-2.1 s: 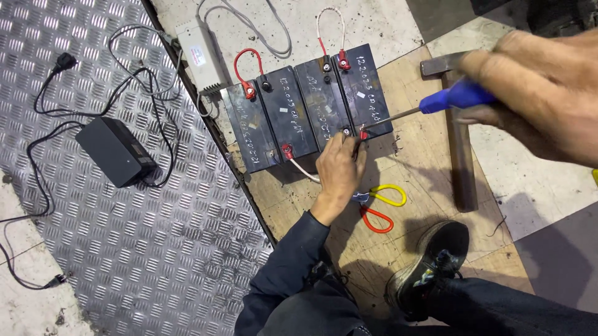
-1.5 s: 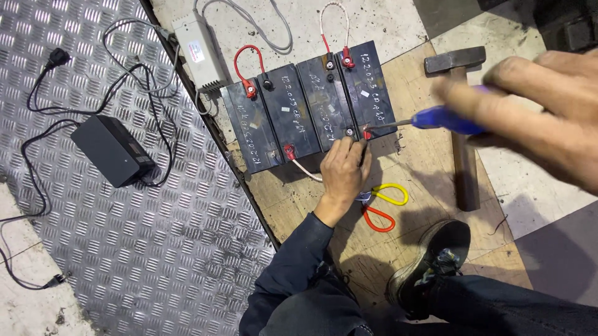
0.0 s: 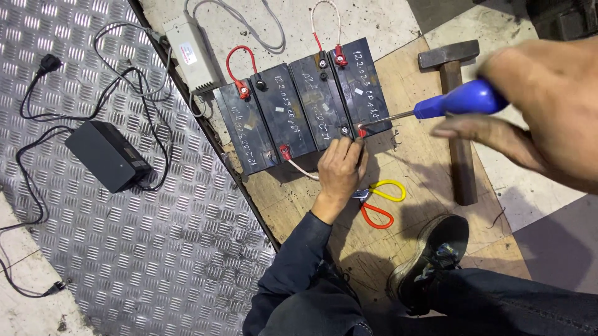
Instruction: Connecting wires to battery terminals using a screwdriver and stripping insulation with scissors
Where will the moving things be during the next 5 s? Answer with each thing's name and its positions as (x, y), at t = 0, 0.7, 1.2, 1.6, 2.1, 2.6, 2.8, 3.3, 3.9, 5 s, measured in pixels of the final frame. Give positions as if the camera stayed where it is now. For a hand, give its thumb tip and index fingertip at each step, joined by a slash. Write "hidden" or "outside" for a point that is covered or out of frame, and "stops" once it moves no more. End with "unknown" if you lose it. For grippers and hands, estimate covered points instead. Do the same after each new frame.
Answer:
blue-handled screwdriver: (434, 107) (431, 115) (428, 119) (431, 105) (422, 115) (418, 118) (415, 110) (414, 122) (561, 16) (373, 149)
charging socket with red and black wires: hidden hidden hidden hidden hidden hidden hidden hidden (354, 144) (328, 181)
left hand: (361, 146)/(359, 141) (361, 145)/(358, 141) (363, 145)/(359, 143) (363, 146)/(360, 143) (363, 147)/(361, 141) (363, 145)/(359, 143) (362, 147)/(359, 141) (363, 146)/(360, 146) (353, 167)/(351, 155) (174, 230)/(166, 229)
right hand: (444, 129)/(482, 97) (444, 130)/(493, 126) (445, 115)/(435, 79) (459, 107)/(503, 98) (435, 113)/(436, 96) (428, 130)/(473, 115) (428, 114)/(466, 88) (433, 107)/(436, 84) outside/(542, 14) (323, 77)/(315, 63)

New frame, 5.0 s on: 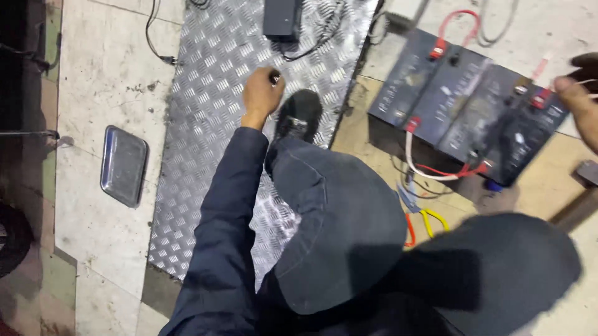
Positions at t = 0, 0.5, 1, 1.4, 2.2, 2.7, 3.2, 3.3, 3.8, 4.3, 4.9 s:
black battery charger: (282, 17) (282, 17) (310, 29) (340, 58) (339, 51) outside outside outside (318, 1) (327, 45) (346, 57)
black power cord plug: (169, 61) (186, 70) outside outside outside hidden hidden hidden hidden hidden hidden
black charger output cable connector: outside outside outside outside outside outside outside outside (419, 21) (494, 199) (461, 209)
left hand: (279, 83)/(274, 76) (185, 82)/(188, 68) outside outside outside outside outside outside outside (318, 32)/(314, 36) (423, 199)/(417, 205)
right hand: (540, 83)/(548, 64) (302, 33)/(325, 8) (296, 49)/(334, 31) (328, 84)/(358, 74) (328, 77)/(354, 69) (325, 19)/(368, 14) (339, 32)/(328, 50) (300, 65)/(302, 82) (352, 289)/(355, 289) (445, 272)/(436, 268) (395, 258)/(404, 253)

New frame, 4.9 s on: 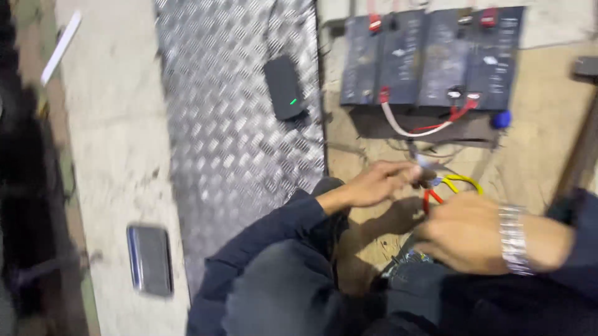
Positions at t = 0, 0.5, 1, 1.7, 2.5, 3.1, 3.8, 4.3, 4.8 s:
black battery charger: (284, 88) (284, 88) (284, 88) (284, 88) (284, 88) (284, 88) (284, 88) (264, 78) (233, 64)
black charger output cable connector: (458, 162) (430, 185) (428, 172) (424, 159) (418, 148) (415, 149) (406, 150) (399, 141) hidden
charging socket with red and black wires: (411, 145) (411, 145) (411, 145) (393, 146) (402, 142) (404, 140) (396, 142) (391, 131) hidden
left hand: (412, 166)/(418, 177) (405, 239)/(399, 241) (385, 212)/(381, 206) (392, 133)/(401, 137) (402, 142)/(401, 143) (402, 142)/(400, 140) (396, 149)/(393, 142) (283, 95)/(250, 89) (252, 62)/(241, 63)
right hand: (423, 249)/(433, 238) (446, 191)/(461, 198) (429, 170)/(432, 172) (432, 169)/(424, 162) (411, 163)/(423, 160) (409, 160)/(417, 160) (404, 160)/(418, 158) (472, 176)/(474, 139) (263, 53)/(285, 54)

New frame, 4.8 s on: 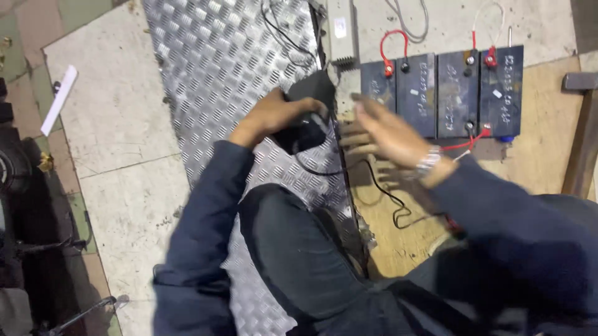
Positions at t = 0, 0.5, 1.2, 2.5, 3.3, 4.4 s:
black battery charger: (303, 112) (332, 96) (327, 88) (302, 117) (301, 121) (299, 136)
left hand: (326, 111)/(297, 105) (298, 99)/(307, 85) (302, 101)/(301, 91) (278, 140)/(297, 97) (276, 143)/(297, 101) (269, 151)/(295, 114)
right hand: (354, 109)/(354, 100) (354, 86)/(347, 92) (348, 93)/(342, 80) (330, 150)/(328, 109) (329, 157)/(328, 113) (325, 175)/(326, 133)

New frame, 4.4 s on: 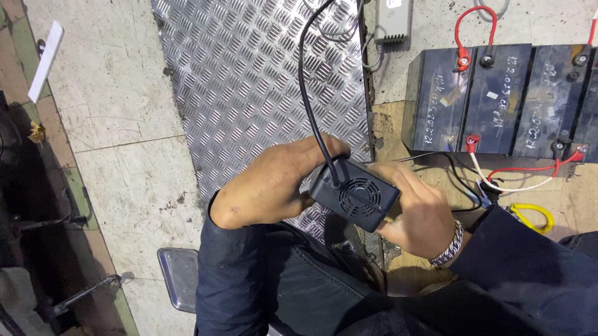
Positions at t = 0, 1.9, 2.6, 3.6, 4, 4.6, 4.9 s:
black battery charger: (355, 192) (349, 223) (372, 187) (382, 193) (362, 183) (380, 185) (378, 187)
left hand: (303, 191)/(347, 153) (334, 229)/(317, 162) (354, 143)/(341, 149) (352, 142)/(336, 167) (346, 157)/(333, 120) (372, 234)/(359, 132) (368, 237)/(357, 138)
right hand: (366, 216)/(375, 165) (408, 246)/(407, 191) (414, 214)/(387, 192) (427, 192)/(398, 194) (384, 248)/(422, 145) (375, 232)/(413, 174) (374, 231)/(410, 169)

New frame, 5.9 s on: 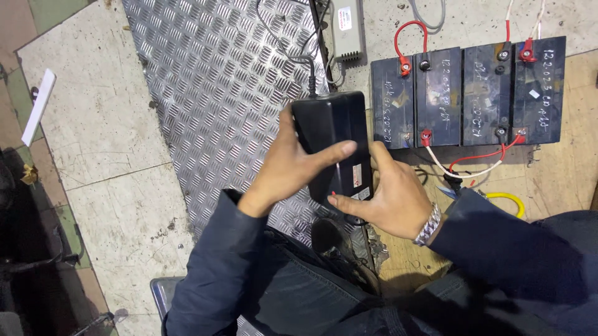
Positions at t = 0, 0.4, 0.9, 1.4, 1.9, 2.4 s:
black battery charger: (335, 153) (344, 166) (345, 175) (312, 165) (309, 162) (300, 154)
left hand: (345, 149)/(309, 109) (346, 170)/(324, 123) (346, 183)/(330, 129) (316, 160)/(311, 139) (320, 157)/(306, 136) (320, 151)/(287, 123)
right hand: (334, 203)/(364, 165) (338, 206)/(337, 158) (340, 214)/(336, 161) (462, 186)/(466, 145) (484, 262)/(486, 241) (395, 263)/(389, 249)

